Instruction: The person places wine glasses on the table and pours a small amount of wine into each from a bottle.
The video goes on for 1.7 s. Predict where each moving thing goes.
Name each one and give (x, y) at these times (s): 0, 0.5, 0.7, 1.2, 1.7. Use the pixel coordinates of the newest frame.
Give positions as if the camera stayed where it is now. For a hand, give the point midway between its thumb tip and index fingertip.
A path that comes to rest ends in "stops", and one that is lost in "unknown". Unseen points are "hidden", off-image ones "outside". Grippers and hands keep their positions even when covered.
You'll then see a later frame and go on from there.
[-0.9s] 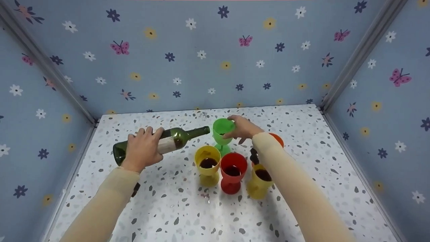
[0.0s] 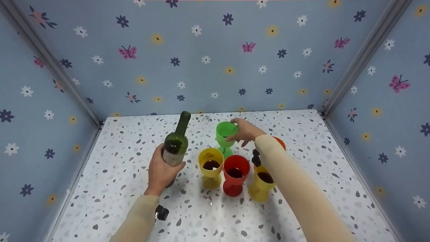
green wine bottle: (175, 149) (172, 150) (171, 151) (170, 155) (172, 159)
right hand: (224, 128) (229, 116) (244, 109) (282, 118) (294, 136)

